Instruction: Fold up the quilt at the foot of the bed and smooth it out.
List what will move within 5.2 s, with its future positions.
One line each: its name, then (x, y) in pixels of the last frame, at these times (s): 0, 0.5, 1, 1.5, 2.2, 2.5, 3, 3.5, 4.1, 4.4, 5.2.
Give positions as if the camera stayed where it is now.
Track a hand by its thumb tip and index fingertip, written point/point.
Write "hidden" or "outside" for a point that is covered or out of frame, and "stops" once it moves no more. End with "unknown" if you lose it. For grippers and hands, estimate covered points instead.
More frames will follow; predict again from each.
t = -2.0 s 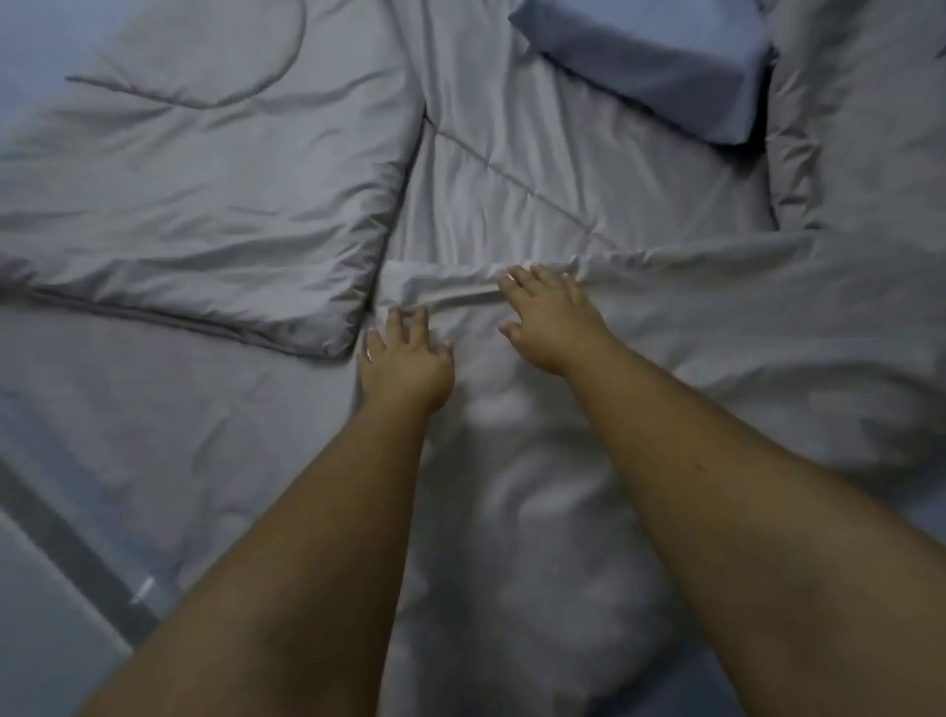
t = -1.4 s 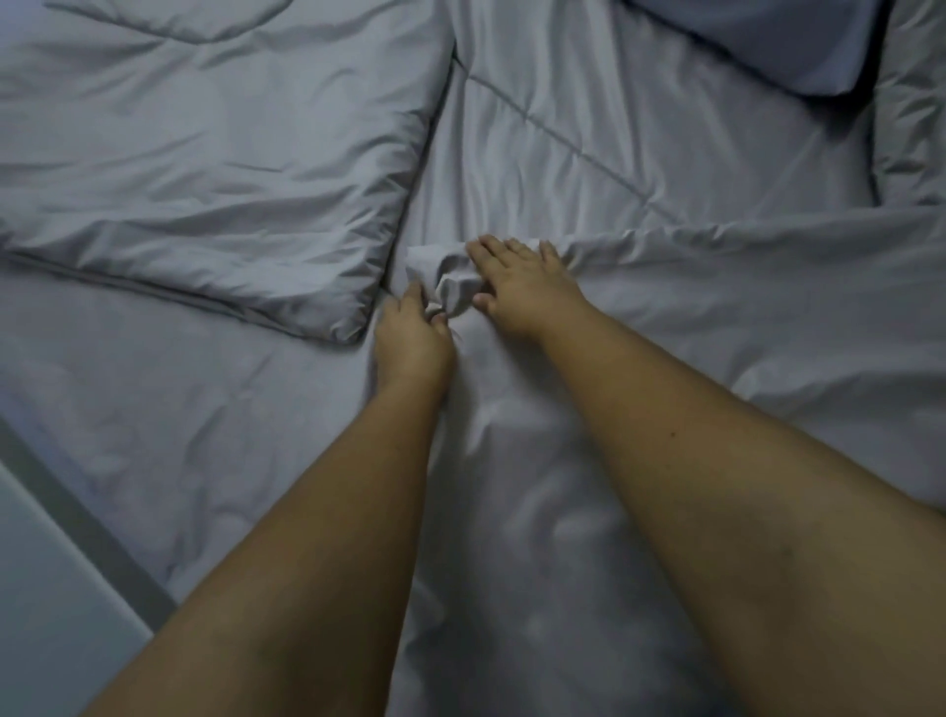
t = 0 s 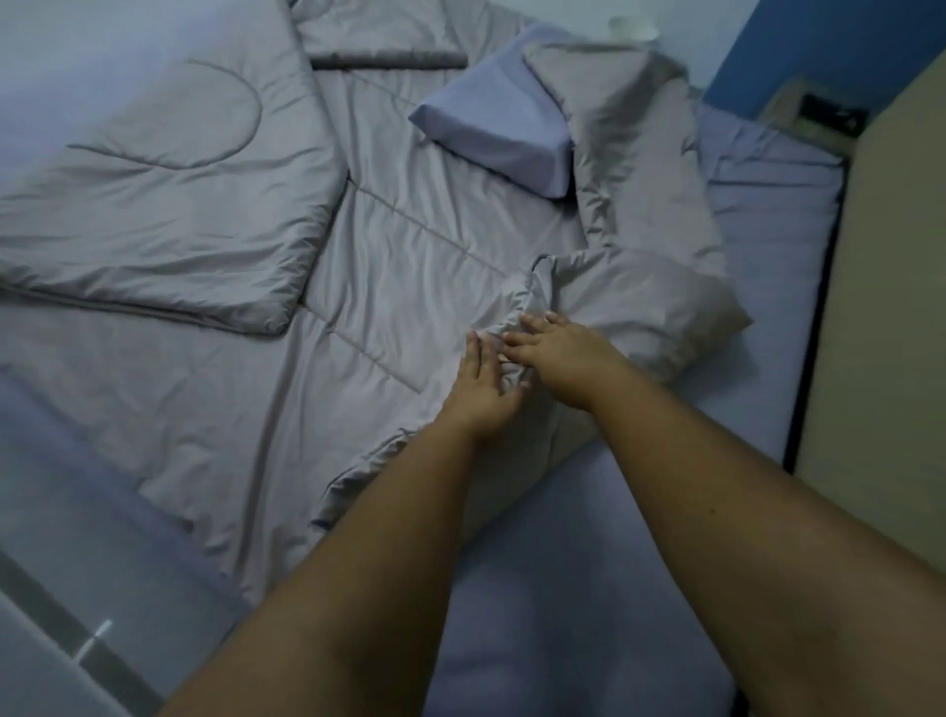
grey quilt: (384, 296) (473, 377) (512, 421) (518, 424) (554, 438) (555, 455) (576, 474) (588, 488) (584, 479) (583, 473) (415, 267)
left hand: (526, 379)/(480, 337) (732, 505)/(671, 448) (684, 578)/(646, 527) (654, 556)/(632, 507) (652, 548)/(632, 493) (643, 540)/(634, 493) (660, 583)/(646, 524) (665, 570)/(653, 516) (663, 563)/(649, 510) (662, 562)/(652, 512) (546, 457)/(535, 427)
right hand: (528, 367)/(491, 335) (814, 583)/(753, 544) unknown

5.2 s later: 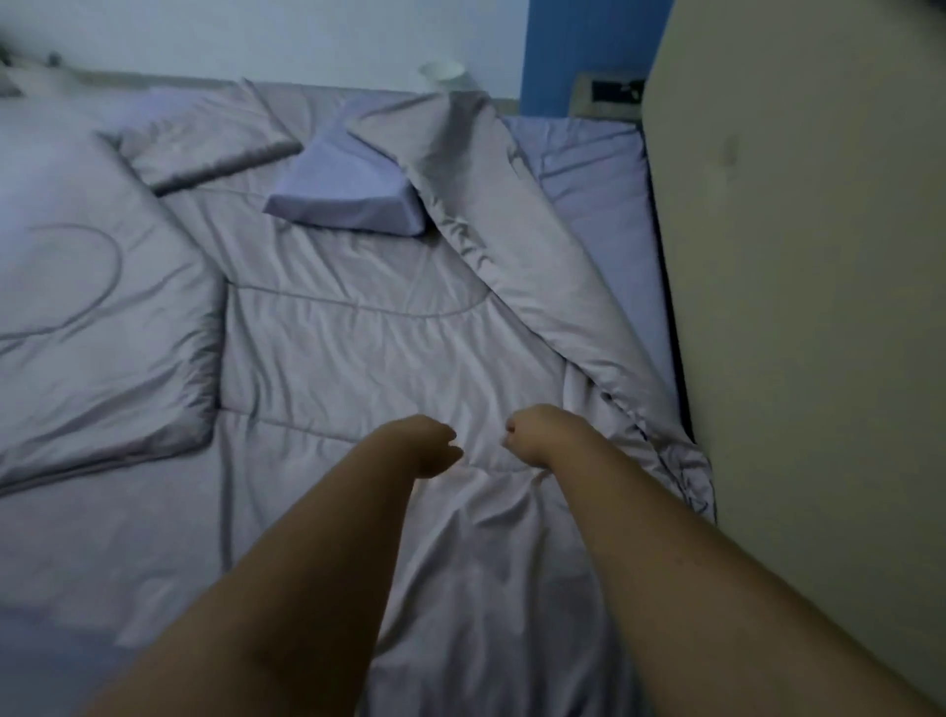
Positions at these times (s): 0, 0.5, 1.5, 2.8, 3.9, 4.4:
grey quilt: (347, 355) (347, 355) (347, 355) (347, 355) (344, 407) (302, 359)
left hand: (459, 446)/(448, 427) (272, 401)/(278, 381) outside outside (165, 354)/(189, 356) (70, 318)/(102, 327)
right hand: (508, 432)/(514, 433) (332, 390)/(352, 385) outside/(5, 300) outside (145, 413)/(156, 416) (56, 388)/(93, 393)

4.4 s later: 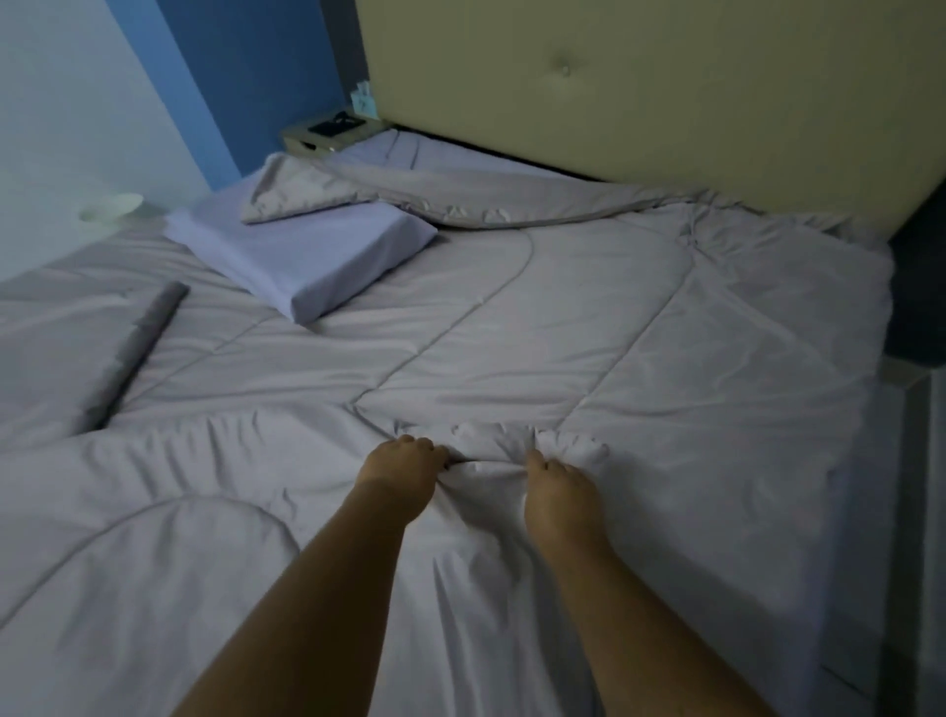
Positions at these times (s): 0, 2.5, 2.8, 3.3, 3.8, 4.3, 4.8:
grey quilt: (473, 399) hidden outside outside outside outside outside

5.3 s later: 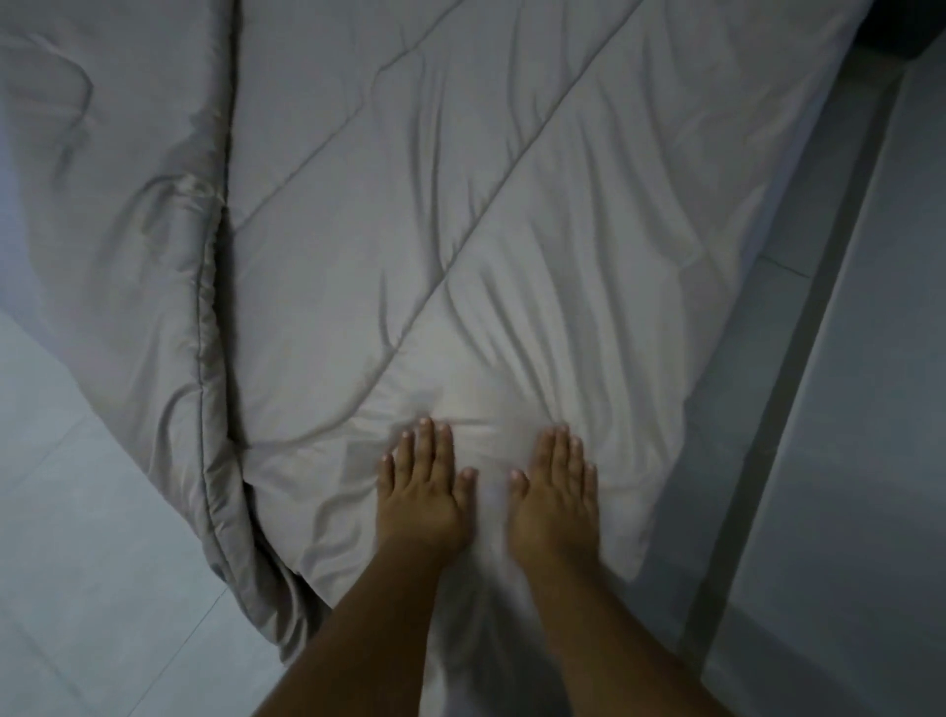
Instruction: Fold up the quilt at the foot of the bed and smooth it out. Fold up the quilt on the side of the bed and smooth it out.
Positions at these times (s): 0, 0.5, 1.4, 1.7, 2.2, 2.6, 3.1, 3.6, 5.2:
grey quilt: (421, 288) (514, 170) (514, 170) (514, 170) (514, 170) (387, 102) (362, 126) (351, 117) (155, 168)
left hand: (470, 464)/(438, 421) (193, 150)/(202, 123) outside outside outside outside outside outside/(191, 3) outside
right hand: (518, 481)/(543, 460) (379, 157)/(430, 158) outside outside outside outside outside/(252, 9) outside/(223, 19) outside

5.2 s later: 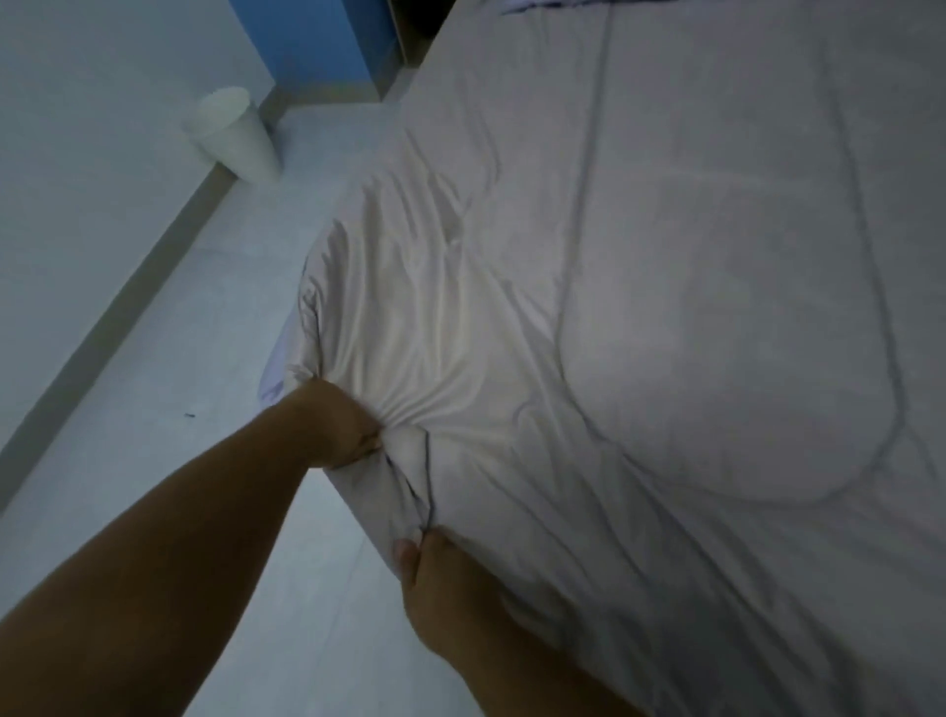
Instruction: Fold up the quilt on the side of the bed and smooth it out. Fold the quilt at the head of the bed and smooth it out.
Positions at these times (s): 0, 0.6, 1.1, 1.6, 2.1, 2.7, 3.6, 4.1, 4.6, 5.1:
grey quilt: (658, 318) (534, 352) (557, 314) (565, 300) (779, 64) stops
left hand: (404, 421)/(362, 434) (365, 439)/(342, 452) (329, 454)/(328, 437) (368, 365)/(341, 339) (361, 327)/(331, 316) outside outside outside outside outside
right hand: (409, 528)/(414, 591) (386, 533)/(412, 534) (362, 521)/(385, 534) (436, 396)/(459, 364) (415, 341)/(436, 308) outside outside outside outside outside

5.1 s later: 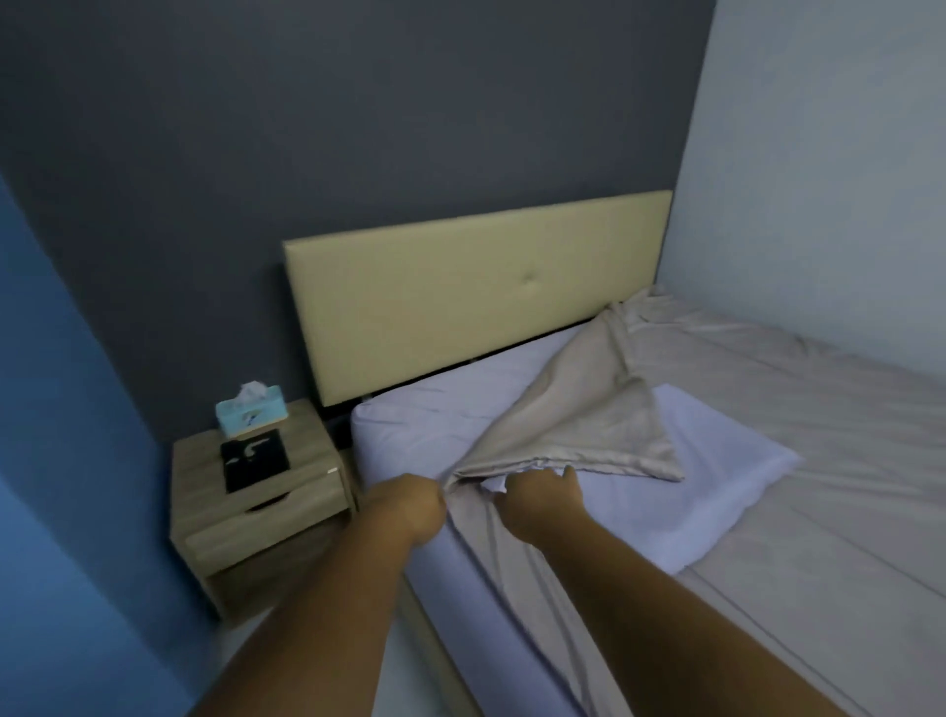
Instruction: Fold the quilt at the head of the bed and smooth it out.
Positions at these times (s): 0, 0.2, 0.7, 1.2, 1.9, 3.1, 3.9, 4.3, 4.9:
grey quilt: (783, 510) (783, 510) (783, 510) (783, 510) (775, 435) (517, 414) (511, 433) stops
left hand: (440, 496)/(438, 501) (465, 433)/(464, 439) (562, 381)/(565, 383) (629, 448)/(642, 437) (602, 432)/(623, 430) (387, 397)/(386, 397) (423, 390)/(423, 394) (409, 390)/(408, 393) (409, 402)/(409, 389)
right hand: (493, 491)/(499, 484) (528, 434)/(542, 448) (593, 381)/(607, 392) (645, 437)/(664, 440) (630, 451)/(643, 438) (428, 400)/(441, 398) (428, 409)/(442, 404) (428, 408)/(441, 403) (416, 410)/(431, 405)

